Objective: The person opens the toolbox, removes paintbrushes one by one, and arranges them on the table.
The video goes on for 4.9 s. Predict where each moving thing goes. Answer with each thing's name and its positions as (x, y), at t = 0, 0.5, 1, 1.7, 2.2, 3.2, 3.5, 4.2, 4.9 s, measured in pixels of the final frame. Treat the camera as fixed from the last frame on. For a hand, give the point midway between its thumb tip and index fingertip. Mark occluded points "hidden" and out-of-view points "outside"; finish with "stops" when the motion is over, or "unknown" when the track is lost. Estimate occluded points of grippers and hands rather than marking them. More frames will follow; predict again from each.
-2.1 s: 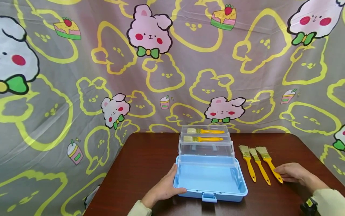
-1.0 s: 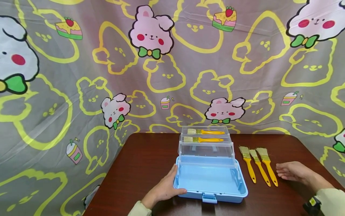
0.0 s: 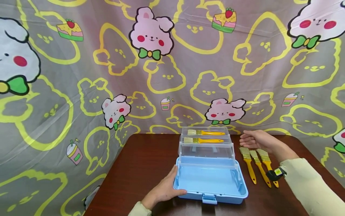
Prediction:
right hand: (242, 135) (230, 131) (223, 132) (223, 134) (221, 134) (224, 133) (223, 133) (216, 138) (208, 140)

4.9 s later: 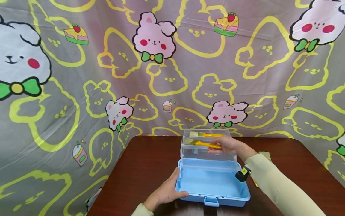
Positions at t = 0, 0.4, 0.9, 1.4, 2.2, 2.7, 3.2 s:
wide yellow-handled paintbrush: (202, 143) (201, 144) (205, 144) (218, 141) (245, 139) (268, 146) (283, 158)
right hand: (210, 142) (205, 146) (210, 146) (224, 145) (252, 146) (273, 153) (287, 167)

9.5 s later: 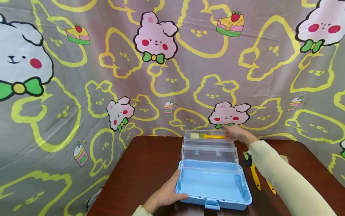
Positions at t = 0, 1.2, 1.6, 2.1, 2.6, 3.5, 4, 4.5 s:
narrow yellow-handled paintbrush: (208, 136) (206, 136) (204, 136) (204, 136) (205, 135) (204, 136) (202, 137) (201, 138)
right hand: (224, 130) (224, 131) (223, 130) (225, 127) (226, 125) (218, 131) (211, 135) (205, 139)

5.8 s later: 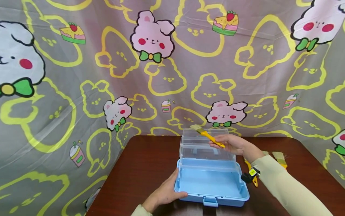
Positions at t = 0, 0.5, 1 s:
narrow yellow-handled paintbrush: (207, 135) (231, 137) (262, 147)
right hand: (213, 139) (237, 146) (269, 157)

